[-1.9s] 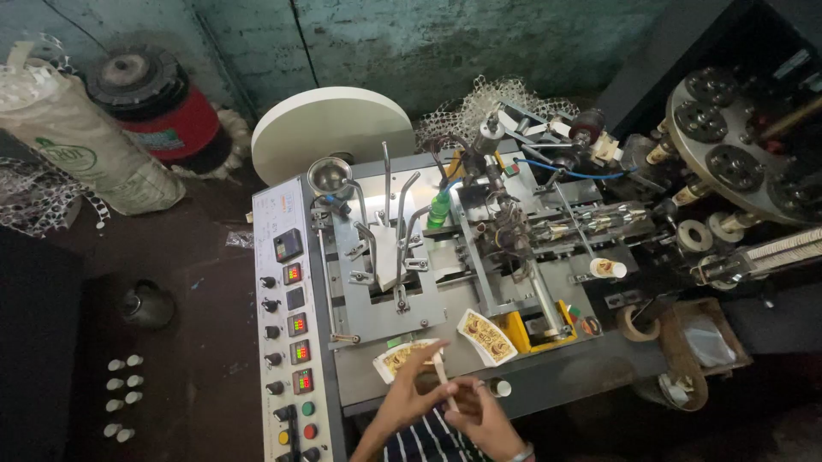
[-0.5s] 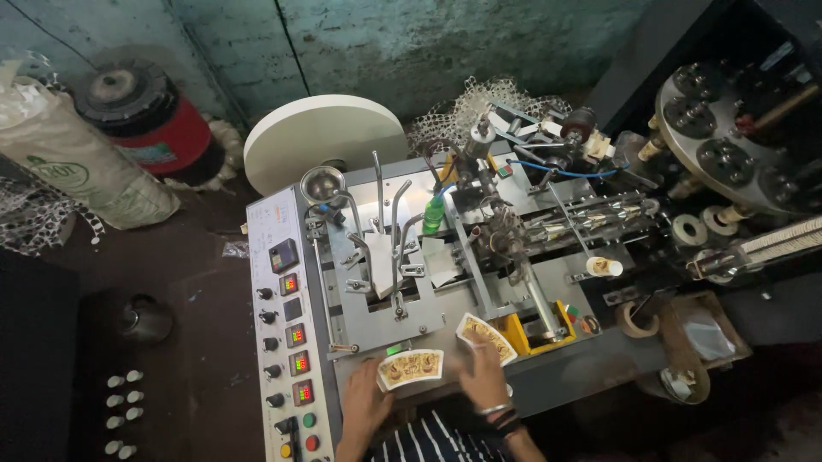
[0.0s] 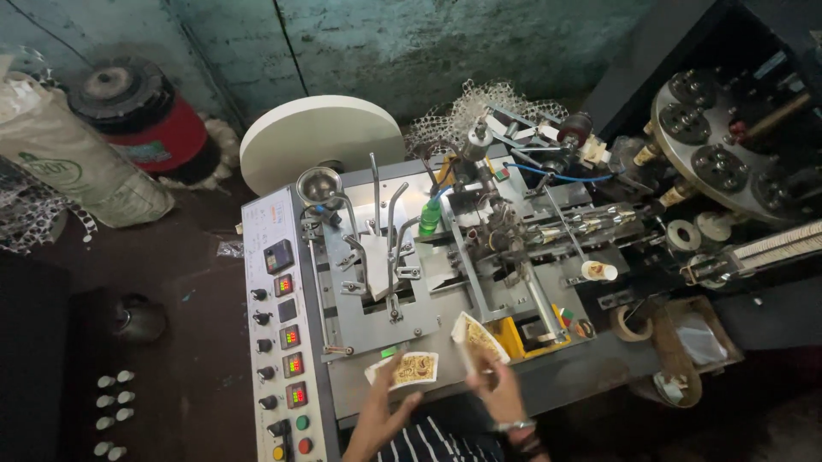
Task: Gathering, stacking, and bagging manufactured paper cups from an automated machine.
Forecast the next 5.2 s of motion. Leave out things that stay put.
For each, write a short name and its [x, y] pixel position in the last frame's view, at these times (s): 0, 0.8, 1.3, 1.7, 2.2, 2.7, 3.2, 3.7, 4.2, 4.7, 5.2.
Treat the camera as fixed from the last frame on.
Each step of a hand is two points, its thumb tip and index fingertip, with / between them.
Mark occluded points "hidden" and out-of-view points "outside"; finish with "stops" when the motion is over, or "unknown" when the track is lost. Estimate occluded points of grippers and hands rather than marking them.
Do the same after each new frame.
thin bundle of cup blanks: hidden hidden hidden hidden [434, 391] [442, 395] [412, 399] hidden hidden hidden hidden
thin bundle of cup blanks: hidden hidden hidden hidden hidden hidden hidden hidden [450, 359] [414, 402] hidden
left hand: [420, 397]/[399, 354] [414, 389]/[408, 374] [382, 395]/[372, 359] [392, 395]/[373, 355] [438, 394]/[426, 344] [440, 393]/[436, 373] [410, 398]/[406, 376] [394, 395]/[371, 355] [414, 390]/[396, 347] [419, 398]/[411, 380] [389, 393]/[373, 356]
right hand: [467, 378]/[476, 351] [424, 422]/[428, 405] [441, 366]/[453, 335] [482, 356]/[492, 337] [441, 453]/[443, 386] [448, 420]/[448, 387] [428, 421]/[431, 399] [468, 362]/[483, 339] [456, 388]/[457, 357] [427, 431]/[428, 404] [429, 380]/[420, 338]

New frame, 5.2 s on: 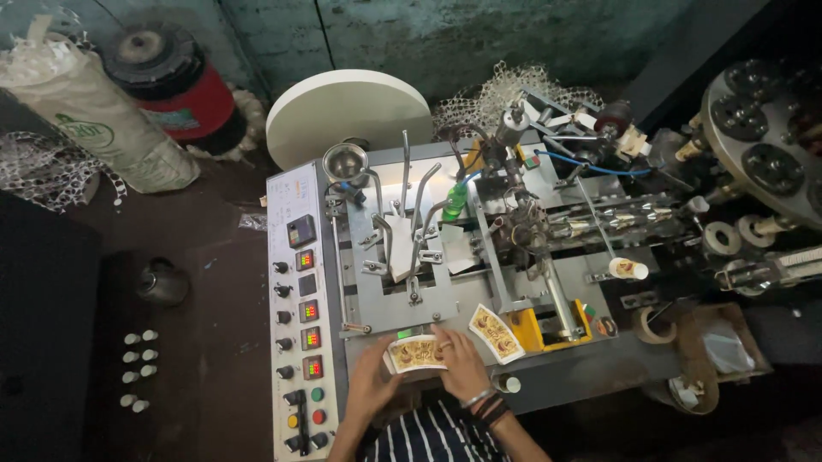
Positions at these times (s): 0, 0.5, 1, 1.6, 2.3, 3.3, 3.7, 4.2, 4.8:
large stack of printed cup blanks: [416, 353] [421, 352] [419, 351] [419, 351] [419, 351] [431, 369] [472, 357] [481, 347] [475, 339]
small stack of printed cup blanks: [496, 334] [488, 331] [491, 352] [465, 384] [433, 383] hidden hidden hidden hidden
left hand: [402, 376]/[388, 338] [409, 376]/[388, 336] [443, 379]/[424, 339] [470, 386]/[462, 339] [438, 375]/[434, 359] [418, 404]/[406, 340] [447, 382]/[454, 326] [478, 374]/[461, 317] [469, 365]/[462, 312]
right hand: [442, 366]/[436, 324] [487, 356]/[504, 325] [496, 367]/[495, 350] [466, 423]/[472, 381] [445, 408]/[451, 389] [441, 408]/[431, 340] [488, 384]/[483, 338] [465, 381]/[497, 327] [476, 354]/[499, 308]

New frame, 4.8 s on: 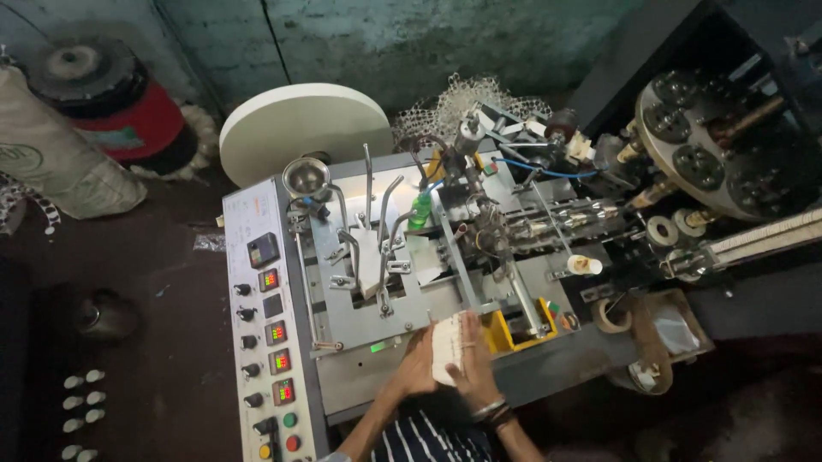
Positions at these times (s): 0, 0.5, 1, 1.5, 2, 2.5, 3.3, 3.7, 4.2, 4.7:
large stack of printed cup blanks: [447, 349] [446, 358] [446, 400] [465, 402] [455, 386] [446, 389] [455, 403] [454, 373] [455, 359] [454, 359]
left hand: [443, 375]/[433, 323] [446, 373]/[429, 324] [424, 420]/[440, 362] [481, 380]/[456, 323] [471, 383]/[458, 345] [447, 366]/[439, 339] [442, 455]/[449, 362] [438, 394]/[440, 340] [442, 385]/[435, 334] [451, 378]/[428, 327]
right hand: [449, 363]/[469, 315] [437, 395]/[462, 327] [446, 437]/[467, 379] outside/[446, 452] [439, 415]/[440, 396] [431, 419]/[447, 391] [458, 432]/[462, 374] [465, 395]/[469, 345] [470, 387]/[483, 347] [470, 377]/[500, 332]

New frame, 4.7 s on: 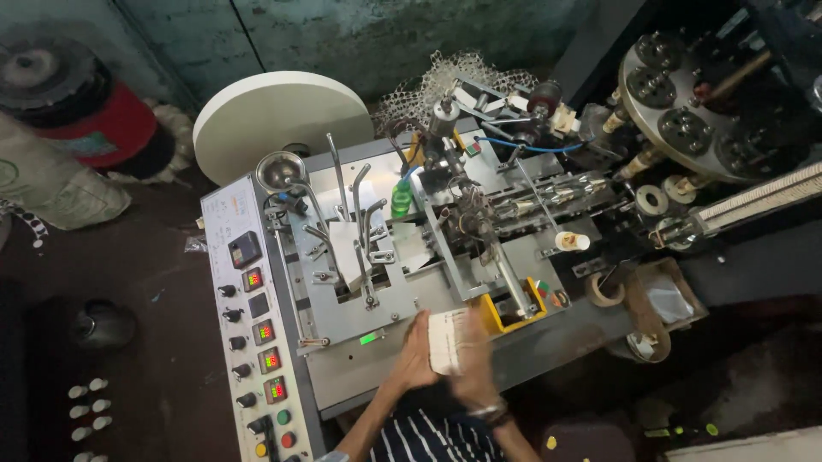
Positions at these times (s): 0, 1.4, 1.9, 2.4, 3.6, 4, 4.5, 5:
large stack of printed cup blanks: [448, 341] [413, 223] [342, 185] [343, 235] [353, 243] stops
long stack of paper cups: [763, 199] [763, 199] [763, 199] [763, 199] [763, 199] [763, 199] [797, 170] [687, 244]
left hand: [449, 360]/[424, 311] [328, 171]/[341, 144] [332, 148]/[341, 154] [325, 197]/[334, 202] [351, 276]/[338, 279] [354, 282]/[330, 288] unknown
right hand: [464, 359]/[493, 312] [457, 253]/[435, 228] [369, 207]/[365, 203] [378, 251]/[372, 256] [586, 388]/[553, 386] [703, 303]/[696, 298] [768, 199]/[780, 176] unknown

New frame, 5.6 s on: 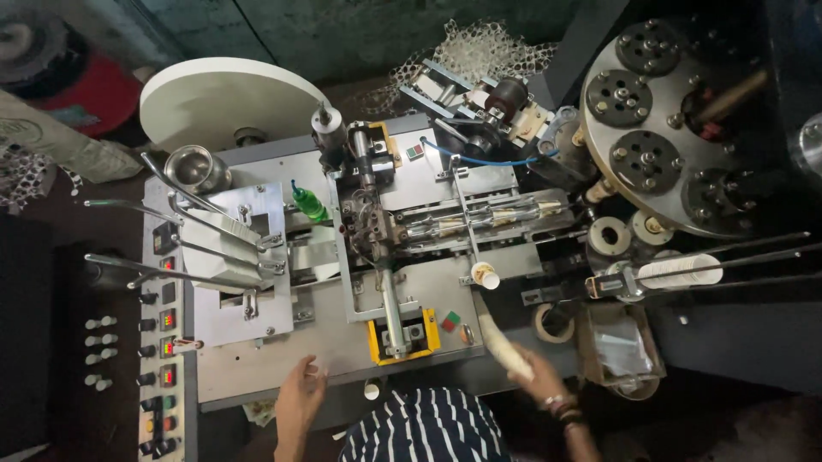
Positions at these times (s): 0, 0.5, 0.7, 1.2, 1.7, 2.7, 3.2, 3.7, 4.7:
long stack of paper cups: [505, 349] [490, 296] [488, 302] [483, 295] stops
few nested printed paper cups: hidden hidden hidden hidden [502, 299] [473, 344] [490, 339] [464, 367] [486, 361]
single printed paper cup: hidden hidden hidden hidden hidden hidden [435, 377] [438, 328] hidden
left hand: [324, 374]/[311, 359] [330, 392]/[316, 380] [332, 397]/[318, 383] [343, 392]/[330, 378] [345, 402]/[332, 388] [433, 353]/[443, 351] [423, 352]/[429, 341] [432, 345]/[443, 341] [464, 357]/[473, 360]
right hand: [509, 373]/[514, 345] [477, 305]/[491, 297] [486, 314]/[497, 305] [547, 309]/[570, 290] [487, 306]/[504, 289] [468, 360]/[478, 326] [482, 354]/[494, 322] [457, 380]/[466, 348] [491, 360]/[500, 327]

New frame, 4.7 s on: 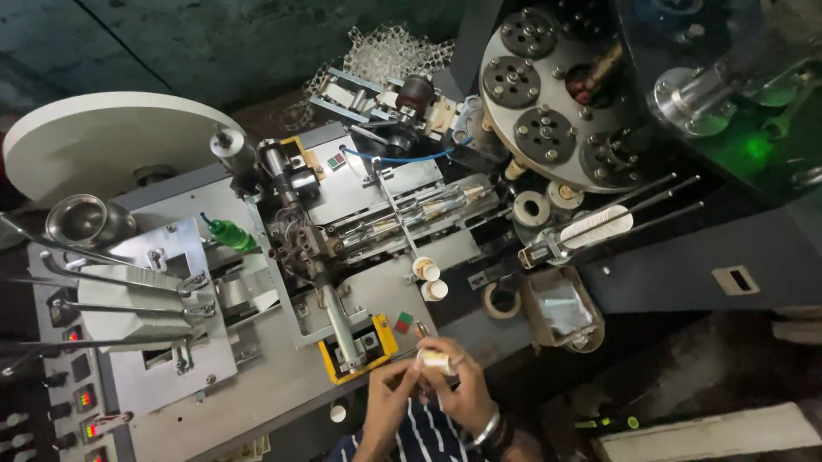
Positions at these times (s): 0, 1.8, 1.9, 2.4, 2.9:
shorter stack of paper cups: [596, 226] hidden [524, 283] [439, 287] [447, 277]
left hand: [414, 364]/[425, 364] [345, 431]/[345, 417] [341, 434]/[341, 420] [343, 436]/[340, 423] outside/[347, 450]

